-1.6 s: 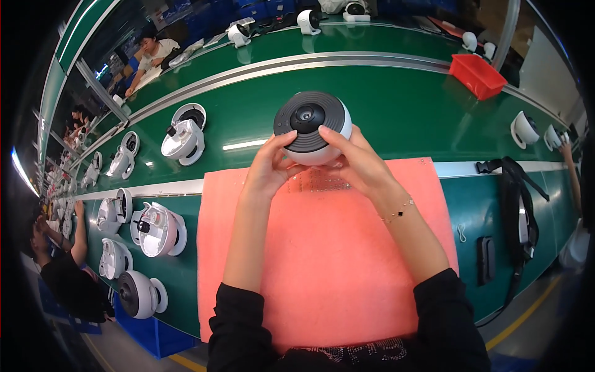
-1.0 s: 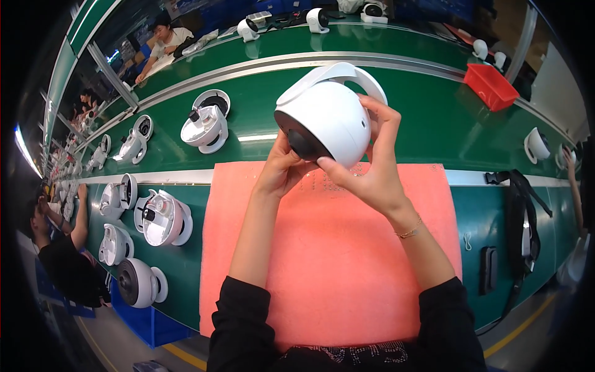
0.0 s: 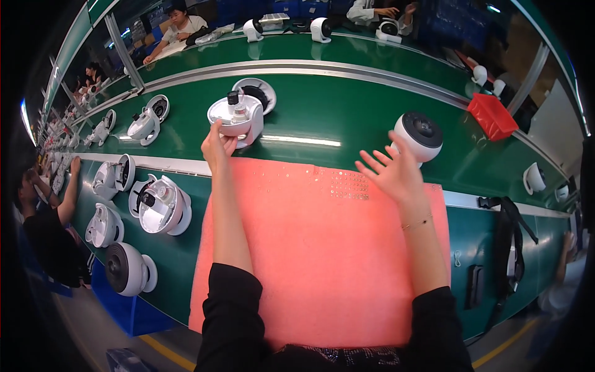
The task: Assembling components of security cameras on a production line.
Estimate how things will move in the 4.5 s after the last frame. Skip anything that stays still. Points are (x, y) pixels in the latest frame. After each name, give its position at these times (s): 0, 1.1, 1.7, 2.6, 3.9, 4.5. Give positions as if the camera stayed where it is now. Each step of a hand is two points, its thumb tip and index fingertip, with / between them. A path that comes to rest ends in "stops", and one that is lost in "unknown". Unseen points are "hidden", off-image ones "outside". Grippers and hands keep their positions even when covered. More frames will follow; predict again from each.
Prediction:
white dome security camera with black face: (239, 115) (337, 298) (338, 299) (339, 290) (336, 293) (332, 291)
left hand: (217, 120)/(220, 123) (378, 275)/(369, 278) (308, 316)/(315, 306) (302, 307)/(293, 297) (314, 305)/(277, 294) (307, 299)/(277, 287)
right hand: (390, 134)/(387, 147) (382, 329)/(371, 292) (371, 327)/(363, 284) (369, 294)/(372, 273) (361, 280)/(382, 276) (347, 294)/(349, 247)

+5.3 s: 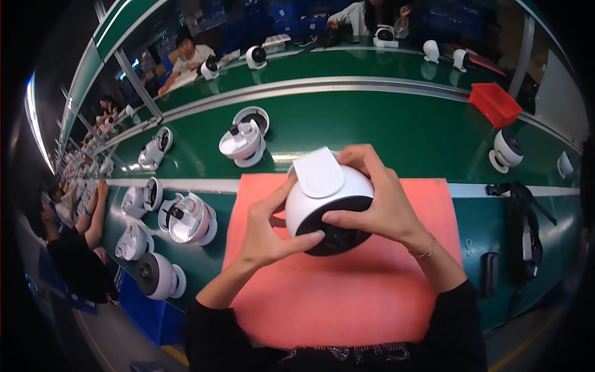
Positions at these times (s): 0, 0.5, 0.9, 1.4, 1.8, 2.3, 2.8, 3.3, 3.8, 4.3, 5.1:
white dome security camera with black face: (330, 205) (327, 144) (353, 118) (346, 131) (335, 136) (376, 116) (406, 135) (498, 145) stops
white dome security camera with black face: (244, 139) (244, 139) (244, 139) (244, 139) (244, 139) (297, 134) (296, 134) (312, 152) (326, 270) (332, 274) (318, 264)
left hand: (318, 235)/(298, 171) (265, 178)/(290, 121) (318, 131)/(324, 115) (329, 139)/(322, 127) (311, 152)/(318, 134) (290, 146)/(292, 150) (263, 135)/(272, 144) (261, 128)/(285, 133) (377, 233)/(375, 229) (325, 308)/(331, 297) (332, 306)/(313, 294)
right hand: (328, 220)/(346, 158) (327, 195)/(342, 114) (365, 131)/(368, 116) (361, 136)/(355, 133) (341, 150)/(362, 127) (379, 132)/(398, 122) (406, 137)/(429, 129) (399, 184)/(393, 181) (387, 319)/(374, 289) (380, 279)/(369, 253) (366, 265)/(366, 242)

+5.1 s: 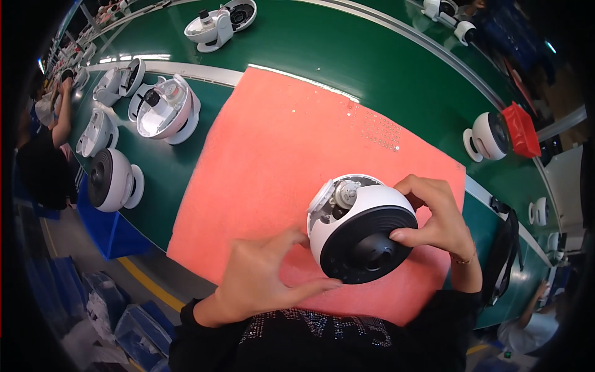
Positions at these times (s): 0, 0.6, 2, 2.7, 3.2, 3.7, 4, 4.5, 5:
white dome security camera with black face: (361, 231) (361, 226) (358, 190) (359, 45) (415, 81) (413, 80) (438, 99) (448, 103) (457, 93)
white dome security camera with black face: (217, 26) (217, 26) (217, 26) (217, 26) (217, 26) (217, 26) (217, 26) (344, 37) (350, 43)
left hand: (329, 272)/(307, 248) (343, 253)/(307, 252) (339, 240)/(307, 147) (300, 46)/(337, 14) (414, 71)/(397, 72) (400, 73)/(384, 69) (311, 41)/(289, 49) (311, 48)/(290, 51) (311, 43)/(302, 48)
right hand: (387, 234)/(392, 203) (374, 177)/(394, 187) (356, 202)/(369, 136) (372, 117)/(441, 46) (429, 84)/(407, 84) (426, 90)/(414, 95) (439, 96)/(432, 109) (456, 103)/(438, 110) (483, 111)/(449, 99)

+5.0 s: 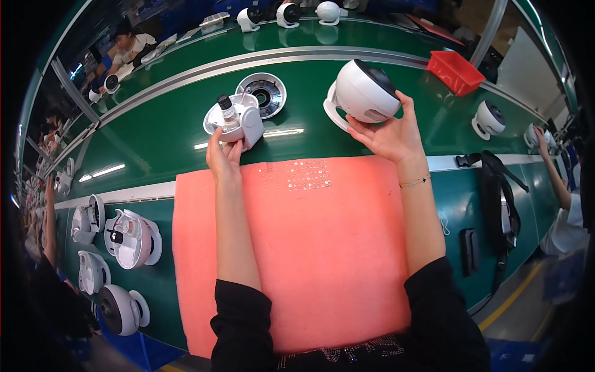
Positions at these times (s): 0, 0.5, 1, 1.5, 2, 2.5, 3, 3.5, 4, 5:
white dome security camera with black face: (364, 93) (397, 74) (319, 96) (327, 82) (321, 81) (314, 89) (346, 109) (352, 120) stops
white dome security camera with black face: (239, 116) (282, 178) (294, 205) (294, 205) (294, 205) (294, 205) (294, 205) (293, 205) (293, 200) (324, 297)
left hand: (217, 127)/(216, 131) (236, 146)/(251, 150) (259, 101)/(260, 88) (315, 118)/(271, 64) (299, 122)/(269, 59) (265, 112)/(270, 88) (254, 107)/(254, 81) (277, 207)/(239, 187) (285, 201)/(255, 185) (292, 276)/(307, 242)
right hand: (398, 93)/(364, 101) (432, 81)/(401, 75) (374, 87)/(333, 94) (339, 121)/(349, 77) (320, 132)/(356, 68) (297, 142)/(369, 73) (356, 106)/(351, 106) (294, 299)/(283, 284) (324, 282)/(302, 270) (397, 324)/(372, 281)

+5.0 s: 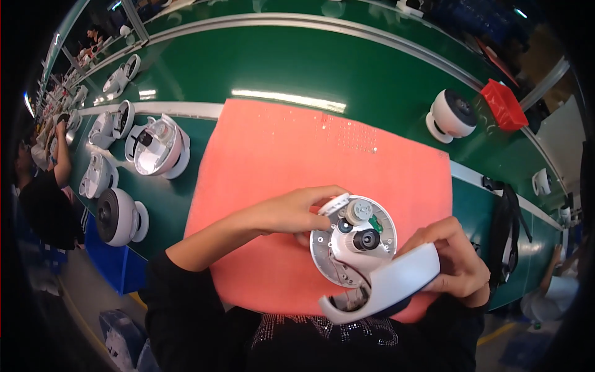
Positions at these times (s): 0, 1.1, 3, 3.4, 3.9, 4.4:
white dome security camera with black face: (358, 251) (356, 241) (349, 242) (352, 241) (355, 183) (337, 59)
left hand: (326, 224)/(347, 198) (304, 255)/(303, 245) (327, 259)/(291, 246) (325, 256)/(290, 244) (345, 233)/(330, 143) (263, 73)/(286, 51)
right hand: (420, 295)/(415, 244) (392, 239)/(389, 211) (367, 282)/(346, 252) (374, 236)/(370, 192) (364, 221)/(389, 152) (324, 118)/(379, 46)

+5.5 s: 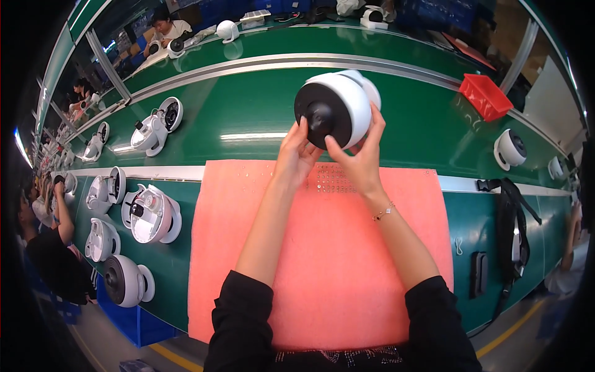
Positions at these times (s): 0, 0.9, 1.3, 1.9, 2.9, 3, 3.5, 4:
white dome security camera with black face: (335, 110) (412, 126) stops
white dome security camera with black face: (155, 128) (155, 128) (155, 128) (155, 128) (155, 128) (155, 128) (206, 121) (221, 121)
left hand: (308, 122)/(310, 111) (311, 132)/(324, 130) (316, 141)/(325, 136) (314, 140)/(325, 136) (308, 141)/(318, 137) (307, 141)/(317, 137) (198, 132)/(193, 141) (197, 120)/(204, 125)
right hand: (333, 137)/(368, 106) (380, 117)/(368, 128) (317, 172)/(321, 153) unknown

